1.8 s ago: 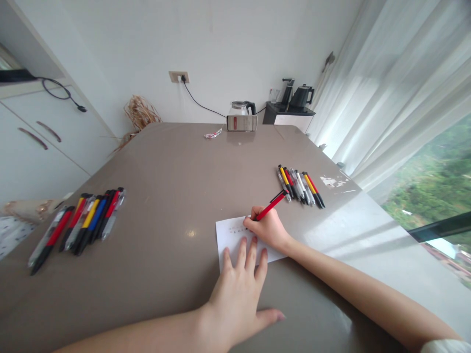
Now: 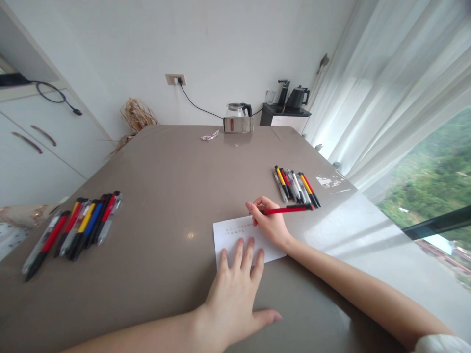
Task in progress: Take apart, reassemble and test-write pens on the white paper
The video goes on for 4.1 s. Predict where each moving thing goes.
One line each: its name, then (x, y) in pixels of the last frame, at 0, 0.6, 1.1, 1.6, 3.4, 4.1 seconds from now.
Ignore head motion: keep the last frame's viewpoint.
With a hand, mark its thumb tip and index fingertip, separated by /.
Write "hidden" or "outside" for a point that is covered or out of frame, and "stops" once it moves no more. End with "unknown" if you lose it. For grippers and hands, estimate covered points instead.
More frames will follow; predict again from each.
red pen with black grip: (283, 210) (262, 207) (258, 219) (261, 200) hidden hidden
clear pen body with clip: (110, 218) (110, 218) (110, 218) (110, 218) (138, 197) (246, 192)
translucent grey pen grip section: (103, 234) (103, 234) (103, 234) (103, 234) (129, 222) (229, 197)
left hand: (282, 315)/(265, 251) (263, 265)/(267, 240) (259, 259)/(262, 232) (248, 238)/(258, 215) (156, 190)/(147, 192) (234, 202)/(237, 194)
right hand: (251, 207)/(254, 213) (274, 185)/(273, 181) (263, 194)/(263, 190) (271, 186)/(269, 184) (292, 192)/(285, 190) (260, 184)/(254, 190)

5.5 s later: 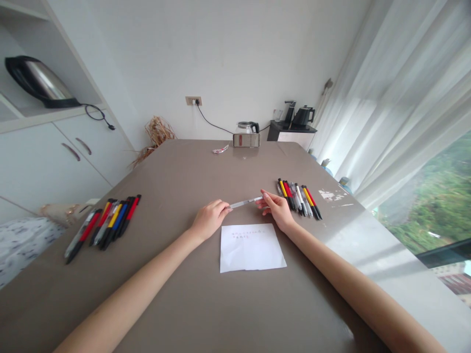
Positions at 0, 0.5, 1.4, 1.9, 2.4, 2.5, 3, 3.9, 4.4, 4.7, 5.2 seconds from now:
left hand: (230, 210)/(230, 212) (233, 212)/(231, 212) (227, 199)/(224, 209) (230, 210)/(227, 206) (234, 208)/(229, 218) (234, 207)/(232, 214) (230, 206)/(230, 203) (230, 206)/(230, 202) (226, 202)/(225, 213) (228, 203)/(228, 199) (228, 204)/(228, 203)
right hand: (267, 196)/(261, 191) (268, 194)/(264, 197) (265, 194)/(263, 203) (262, 194)/(259, 211) (261, 195)/(258, 207) (261, 195)/(258, 207) (267, 194)/(264, 205) stops

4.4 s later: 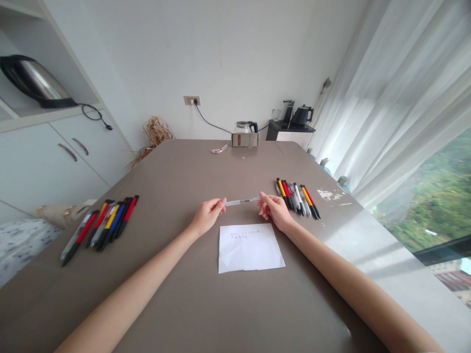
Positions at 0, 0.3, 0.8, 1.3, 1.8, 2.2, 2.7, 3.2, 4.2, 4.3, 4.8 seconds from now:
clear pen body with clip: (251, 200) (251, 199) (251, 199) (252, 200) (255, 197) (256, 195) (258, 192) (258, 192) (258, 195) (258, 195) (271, 197)
translucent grey pen grip section: (231, 203) (231, 202) (231, 201) (228, 202) (215, 194) (212, 192) (212, 191) (212, 212) hidden hidden hidden
black ink refill: hidden hidden hidden hidden (235, 196) (237, 194) (239, 190) (239, 191) (243, 196) (243, 196) (251, 200)
left hand: (224, 203)/(224, 213) (226, 204)/(227, 199) (226, 204)/(226, 203) (221, 199)/(222, 210) (208, 191)/(212, 195) (204, 190)/(209, 193) (205, 190)/(209, 192) (217, 200)/(208, 206) (234, 199)/(234, 196) (236, 200)/(235, 197) (240, 204)/(242, 201)
right hand: (264, 195)/(262, 207) (265, 195)/(262, 207) (265, 195)/(262, 207) (265, 194)/(262, 207) (267, 194)/(262, 205) (269, 192)/(263, 203) (272, 190)/(264, 201) (271, 191)/(264, 202) (270, 192)/(264, 203) (268, 193)/(263, 202) (255, 201)/(249, 201)

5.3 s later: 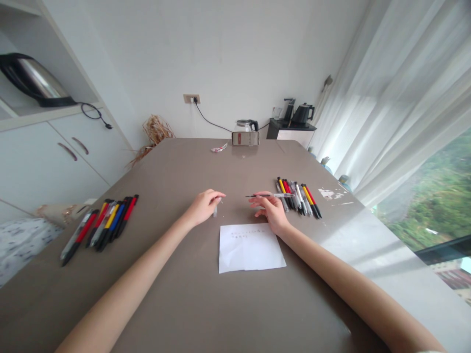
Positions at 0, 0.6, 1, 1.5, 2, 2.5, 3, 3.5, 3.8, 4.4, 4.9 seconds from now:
clear pen body with clip: (280, 195) (282, 197) (274, 203) (274, 204) (275, 204) (273, 206) (267, 209) (273, 204) (273, 200) (273, 194) (270, 192)
black ink refill: (256, 196) (259, 197) (253, 200) (253, 199) (253, 199) (247, 201) (248, 203) (223, 190) (224, 201) (225, 209) (224, 215)
left hand: (222, 199)/(225, 198) (224, 205)/(225, 208) (231, 207)/(235, 205) (225, 207)/(227, 209) (224, 209)/(227, 211) (233, 202)/(234, 199) (237, 203)/(238, 202) (216, 187)/(216, 189) (222, 190)/(221, 192) (228, 198)/(224, 200) (235, 190)/(232, 201)
right hand: (260, 198)/(256, 195) (261, 201)/(258, 198) (262, 199)/(252, 199) (259, 201)/(256, 199) (259, 201)/(257, 200) (255, 204)/(250, 201) (251, 207)/(245, 202) (256, 201)/(249, 197) (259, 198)/(257, 197) stops

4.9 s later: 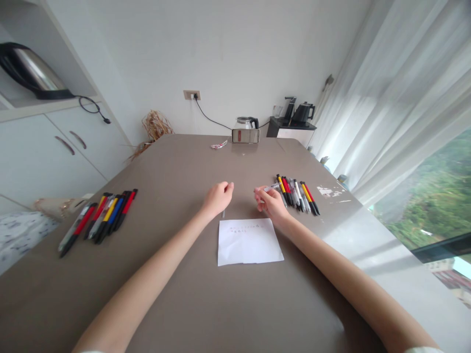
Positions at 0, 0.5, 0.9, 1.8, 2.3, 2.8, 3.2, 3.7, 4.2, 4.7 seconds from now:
clear pen body with clip: (270, 187) (246, 183) (250, 184) (252, 190) (248, 195) hidden hidden hidden (250, 197) (241, 193)
small black pen plunger: hidden hidden hidden (233, 192) (236, 196) (233, 195) (228, 196) (232, 206) stops
left hand: (235, 186)/(232, 196) (240, 197)/(241, 195) (239, 195)/(241, 194) (233, 192)/(232, 191) (236, 195)/(237, 193) (233, 193)/(231, 192) (228, 193)/(228, 194) (231, 201)/(231, 202) (228, 190)/(231, 190) (241, 200)/(245, 193)
right hand: (258, 190)/(258, 194) (237, 192)/(238, 194) (242, 188)/(244, 190) (248, 194)/(251, 192) (244, 197)/(243, 191) (239, 200)/(242, 203) (241, 203)/(243, 206) (240, 201)/(244, 203) (250, 200)/(250, 193) (245, 189)/(242, 188)

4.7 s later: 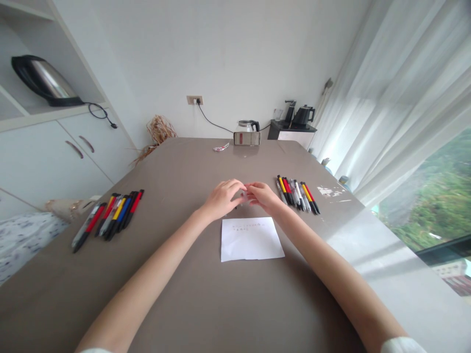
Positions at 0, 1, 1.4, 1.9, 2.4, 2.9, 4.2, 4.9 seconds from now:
clear pen body with clip: (244, 192) (232, 188) (230, 189) (236, 193) (236, 193) (231, 193) (238, 197) (235, 195)
small black pen plunger: (235, 207) (235, 207) (235, 207) (235, 207) (235, 207) (235, 205) (243, 180) (238, 181)
left hand: (244, 198)/(248, 192) (234, 184)/(235, 181) (233, 185)/(235, 183) (239, 194)/(241, 189) (240, 191)/(242, 187) (236, 186)/(237, 182) (241, 194)/(243, 189) (238, 190)/(239, 186)
right hand: (247, 188)/(244, 187) (242, 202)/(238, 199) (239, 205)/(237, 203) (248, 182)/(247, 179) (246, 183)/(242, 181) (238, 202)/(236, 199) (246, 183)/(245, 180) (249, 181)/(242, 178)

